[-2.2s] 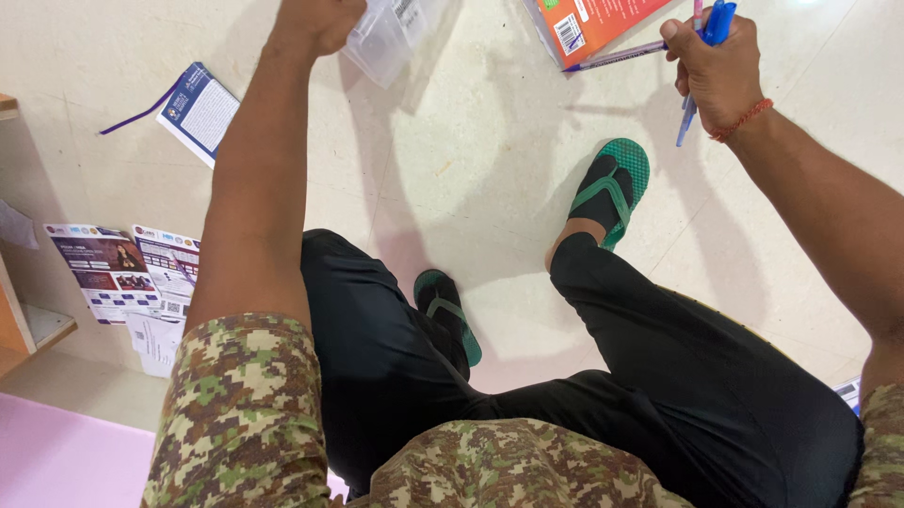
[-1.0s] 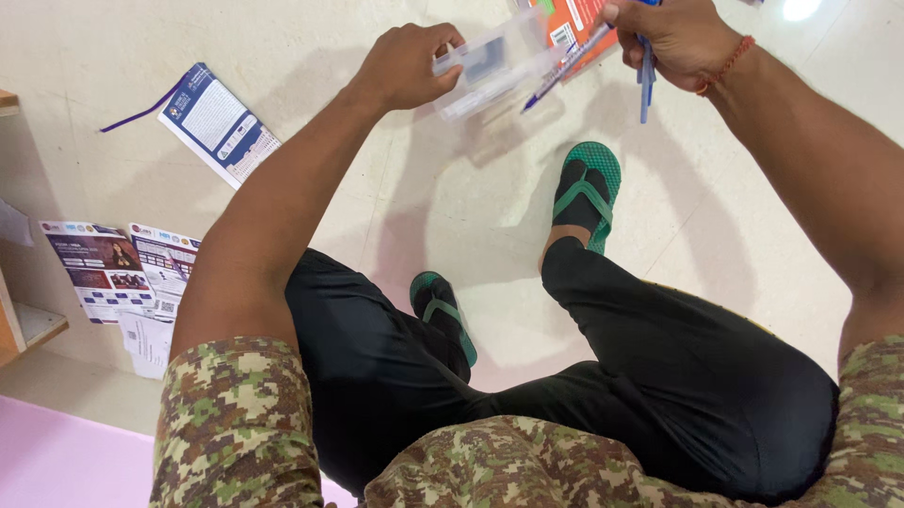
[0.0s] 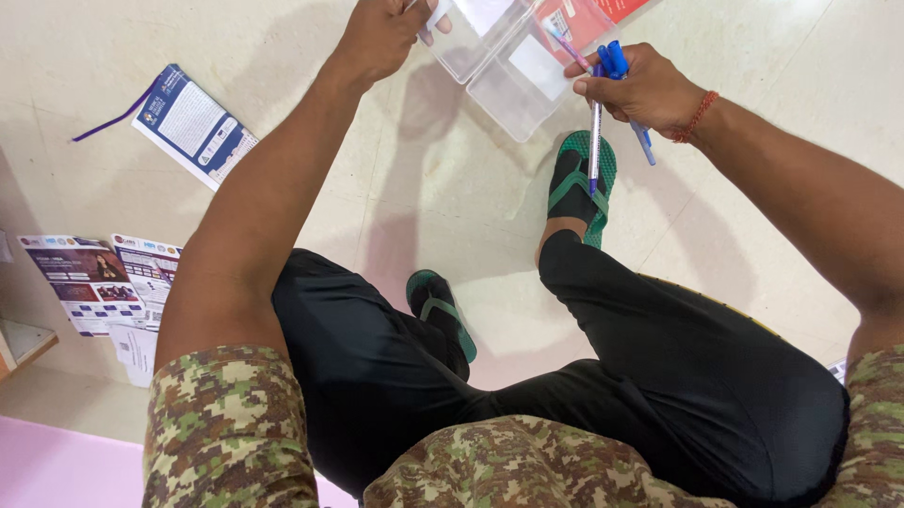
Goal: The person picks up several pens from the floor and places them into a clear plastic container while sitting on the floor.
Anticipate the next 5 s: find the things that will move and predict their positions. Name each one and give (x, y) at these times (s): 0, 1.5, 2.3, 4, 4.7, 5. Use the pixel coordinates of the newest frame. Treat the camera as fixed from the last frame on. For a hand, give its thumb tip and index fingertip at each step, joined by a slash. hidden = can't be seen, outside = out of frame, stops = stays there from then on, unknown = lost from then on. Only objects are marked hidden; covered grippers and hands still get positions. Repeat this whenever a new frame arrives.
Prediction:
clear plastic container: (501, 56) (486, 58) (461, 72) hidden hidden hidden
pen with dark blue cap: (595, 141) (622, 104) (634, 103) hidden hidden hidden
pink and light blue pen: (593, 78) (670, 95) (678, 106) hidden hidden hidden
thick blue marker: (626, 92) (670, 71) (687, 88) hidden hidden hidden
left hand: outside/(443, 8) (409, 59)/(409, 6) (378, 67)/(361, 27) (367, 94)/(345, 79) (569, 337)/(567, 347) (586, 402)/(573, 419)
right hand: (577, 86)/(569, 80) (609, 51)/(627, 65) (633, 49)/(641, 58) (684, 69)/(676, 79) (640, 361)/(643, 379) (654, 379)/(667, 405)

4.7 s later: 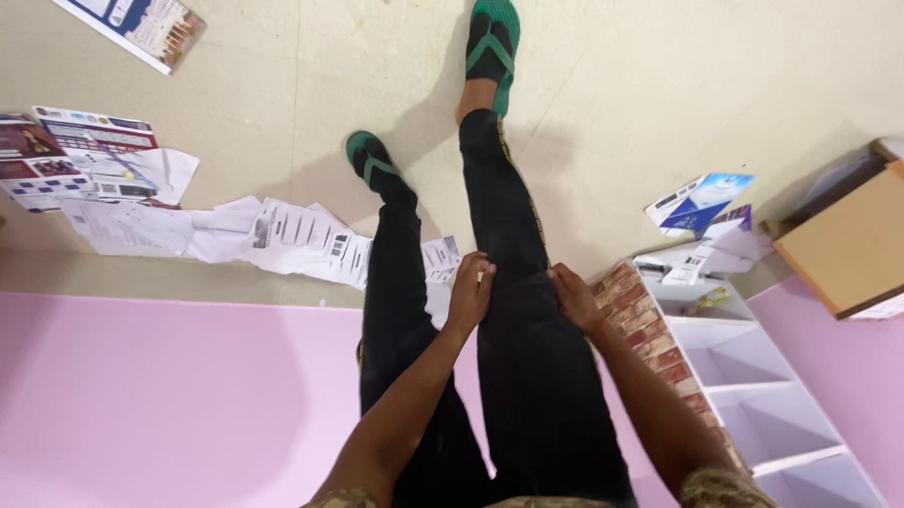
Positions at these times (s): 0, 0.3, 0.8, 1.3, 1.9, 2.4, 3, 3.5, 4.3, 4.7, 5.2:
left hand: (494, 260)/(491, 262) (500, 300)/(488, 310) (503, 313)/(499, 304) (497, 294)/(496, 298) (362, 305)/(359, 299) (394, 343)/(400, 339) (425, 321)/(437, 337) (455, 307)/(457, 317) (339, 351)/(341, 355) (309, 111)/(304, 82) (390, 74)/(388, 38)
right hand: (548, 270)/(547, 280) (555, 280)/(560, 297) (552, 297)/(554, 295) (564, 284)/(549, 303) (553, 284)/(575, 292) (436, 347)/(439, 337) (468, 328)/(493, 329) (496, 353)/(522, 344) (449, 107)/(449, 103) outside outside

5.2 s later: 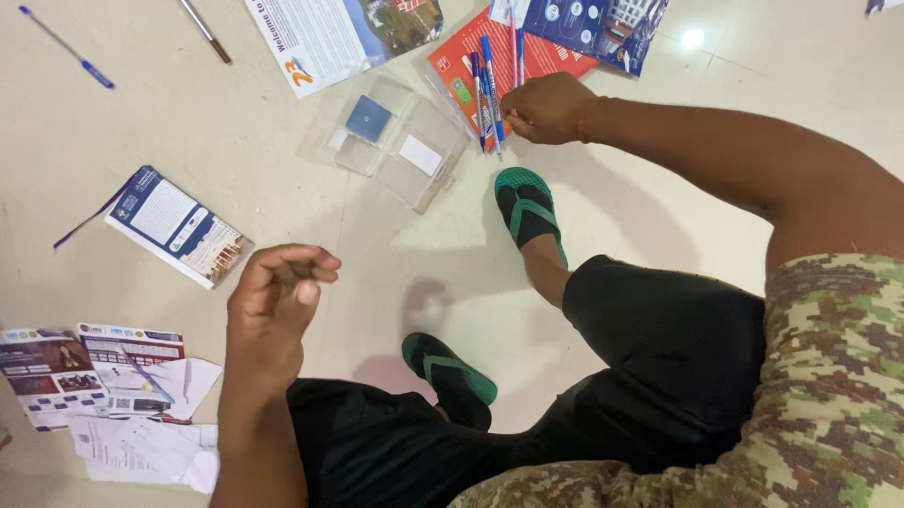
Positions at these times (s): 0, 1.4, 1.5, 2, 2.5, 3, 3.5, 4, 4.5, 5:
clear plastic container: (395, 138) (395, 138) (395, 138) (395, 138) (395, 138) (395, 138) (395, 138) (395, 138) (383, 94) outside
pink and light blue pen: (518, 49) (518, 49) (518, 49) (495, 1) outside outside outside stops
left hand: (315, 279)/(313, 250) (250, 168)/(265, 156) (248, 175)/(262, 161) (224, 171)/(235, 152) (223, 185)/(233, 160) (233, 205)/(242, 185) (91, 243)/(80, 223) (193, 240)/(151, 230) (156, 258)/(125, 259) (188, 225)/(135, 227)
right hand: (515, 121)/(510, 118) (531, 67)/(515, 43) (534, 65)/(515, 39) (515, 39)/(504, 23) (486, 41)/(520, 7) (493, 40)/(509, 9) (478, 24)/outside (480, 124)/(456, 103) (440, 117)/(417, 112) (215, 24)/(180, 10)

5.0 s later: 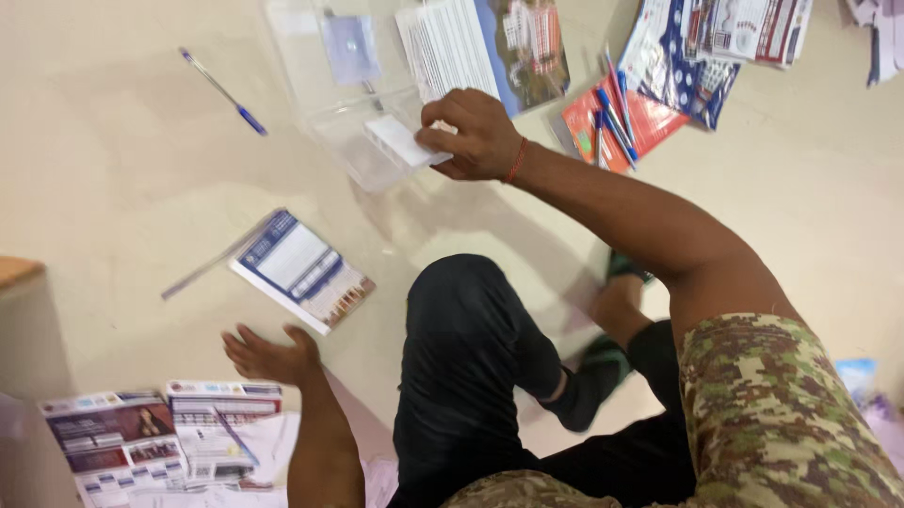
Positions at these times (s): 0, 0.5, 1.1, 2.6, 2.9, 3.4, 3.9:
clear plastic container: (360, 92) (474, 92) (652, 91) (516, 150) (519, 143) (506, 150) (523, 155)
pen with dark blue cap: (597, 138) (597, 138) (597, 138) (597, 138) (597, 138) (597, 138) (671, 87)
left hand: (282, 326)/(235, 328) (283, 320)/(234, 323) (283, 306)/(233, 306) (557, 18)/outside (497, 103)/(479, 80) (471, 120)/(454, 99) (472, 131)/(465, 135)
right hand: (427, 147)/(421, 135) (534, 37)/(537, 15) (709, 120)/(706, 109) (563, 161)/(537, 161) (574, 157)/(544, 152) (634, 101)/(636, 86) (629, 88)/(638, 101)

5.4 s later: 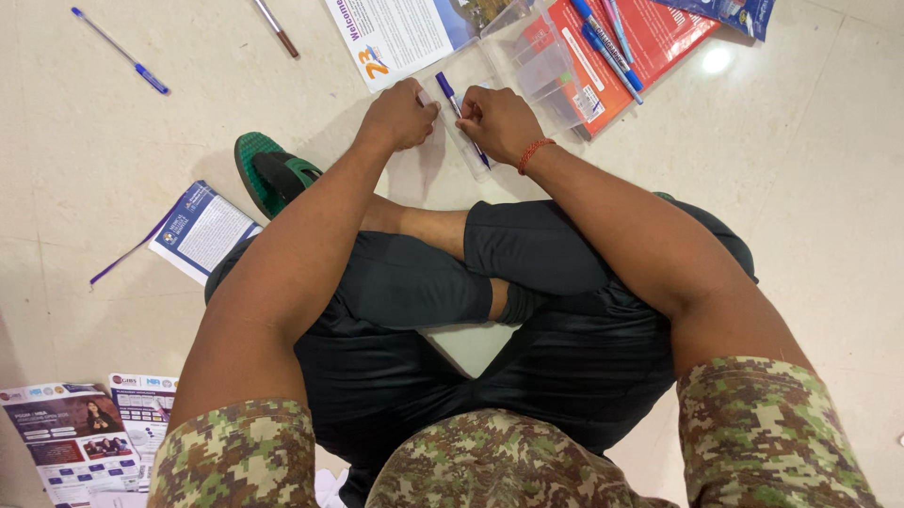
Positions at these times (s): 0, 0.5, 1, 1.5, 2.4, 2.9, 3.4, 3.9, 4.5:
pen with dark blue cap: (462, 120) (463, 118) (463, 112) (457, 123) (454, 124) (472, 146) stops
white pen with blue cap: (612, 63) (612, 63) (612, 63) (612, 63) (612, 63) (612, 63) (599, 44) (615, 12) (480, 112)
left hand: (438, 106)/(423, 110) (439, 109)/(422, 106) (439, 109)/(422, 105) (438, 109)/(423, 108) (443, 113)/(420, 107) (435, 102)/(410, 95) (429, 101)/(413, 99) (430, 105)/(414, 106) (438, 120)/(421, 119)
right hand: (460, 125)/(471, 119) (467, 119)/(476, 114) (467, 128)/(474, 117) (464, 138)/(469, 126) (458, 124)/(450, 118) outside (599, 64)/(607, 48) (629, 2)/outside (481, 114)/(479, 101)

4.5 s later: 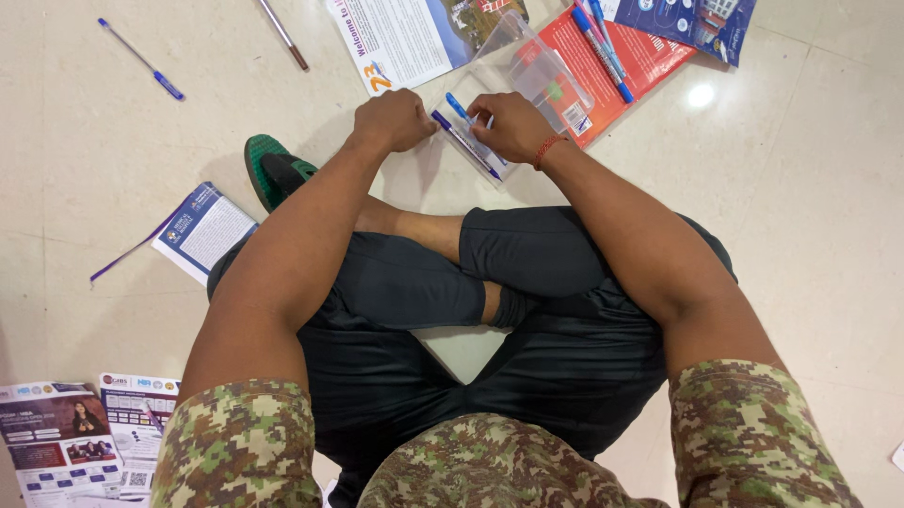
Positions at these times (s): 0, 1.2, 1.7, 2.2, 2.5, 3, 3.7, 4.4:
white pen with blue cap: (473, 124) (466, 141) stops
pink and light blue pen: (599, 21) (599, 21) (599, 21) (588, 15) (584, 20) (588, 21) (485, 139) (479, 137)
left hand: (434, 131)/(417, 131) (434, 117)/(427, 98) (434, 121)/(432, 102) (429, 125)/(427, 106) stops
right hand: (474, 126)/(472, 115) (477, 142)/(476, 139) (466, 115)/(476, 113) (590, 23)/(599, 19) (588, 44)/(588, 42) (591, 29)/(599, 29) (494, 145)/(500, 143) (480, 149)/(496, 140)

